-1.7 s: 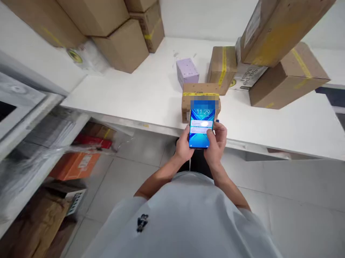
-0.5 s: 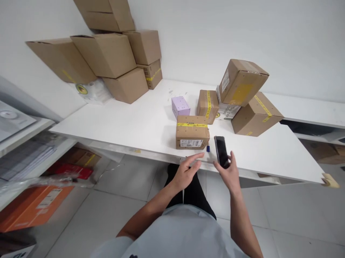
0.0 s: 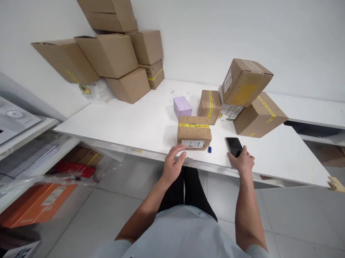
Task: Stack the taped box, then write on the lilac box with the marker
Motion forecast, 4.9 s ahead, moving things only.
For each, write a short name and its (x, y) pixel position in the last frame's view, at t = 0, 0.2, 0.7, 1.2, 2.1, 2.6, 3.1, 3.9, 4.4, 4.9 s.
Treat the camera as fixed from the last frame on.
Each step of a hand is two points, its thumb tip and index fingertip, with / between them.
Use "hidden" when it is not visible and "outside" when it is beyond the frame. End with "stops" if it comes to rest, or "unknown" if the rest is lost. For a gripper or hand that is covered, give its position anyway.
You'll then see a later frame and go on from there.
cardboard box with yellow tape and white label: (194, 133) (194, 133) (194, 132) (186, 134) (237, 133) (261, 110) (276, 96) stops
small lilac box: (182, 108) (182, 108) (182, 108) (182, 108) (182, 108) (182, 108) (182, 108) (181, 114) (181, 137) (185, 143)
left hand: (185, 152)/(188, 147) (180, 148)/(182, 142) (180, 137)/(180, 131) (168, 134)/(170, 129) (179, 147)/(184, 135) unknown
right hand: (229, 152)/(244, 146) (229, 150)/(244, 145) (209, 129)/(208, 117) (193, 150)/(198, 125) (241, 155)/(264, 132) unknown

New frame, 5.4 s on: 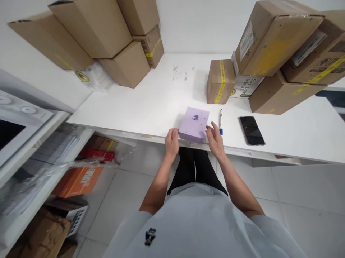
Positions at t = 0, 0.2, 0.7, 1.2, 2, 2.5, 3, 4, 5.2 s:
small lilac box: (194, 125) (198, 125) (198, 125) (198, 122) (200, 122) (198, 120) (197, 119) (202, 121) (201, 122)
white marker with blue cap: (220, 122) (220, 122) (220, 122) (220, 122) (220, 122) (220, 122) (220, 122) (220, 122) (247, 115)
left hand: (176, 129)/(179, 131) (187, 135)/(186, 137) (188, 135)/(187, 127) (190, 136)/(187, 125) (190, 138)/(188, 126) (204, 137)/(185, 121) (205, 136)/(188, 121) (198, 134)/(185, 117) (197, 132)/(196, 120)
right hand: (206, 131)/(209, 122) (208, 132)/(210, 123) (208, 132)/(208, 124) (208, 134)/(211, 124) (210, 135)/(212, 126) (208, 135)/(208, 128) (208, 134)/(207, 128) (223, 125)/(213, 116) (239, 116)/(241, 111)

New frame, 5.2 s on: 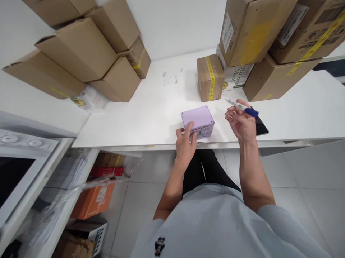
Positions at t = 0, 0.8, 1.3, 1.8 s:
white marker with blue cap: (242, 108) (223, 102) (217, 104) (214, 104)
left hand: (195, 134)/(192, 122) (203, 129)/(200, 123) stops
right hand: (234, 110)/(236, 104) (204, 105)/(205, 110) (201, 108)/(202, 116) (199, 110)/(201, 116)

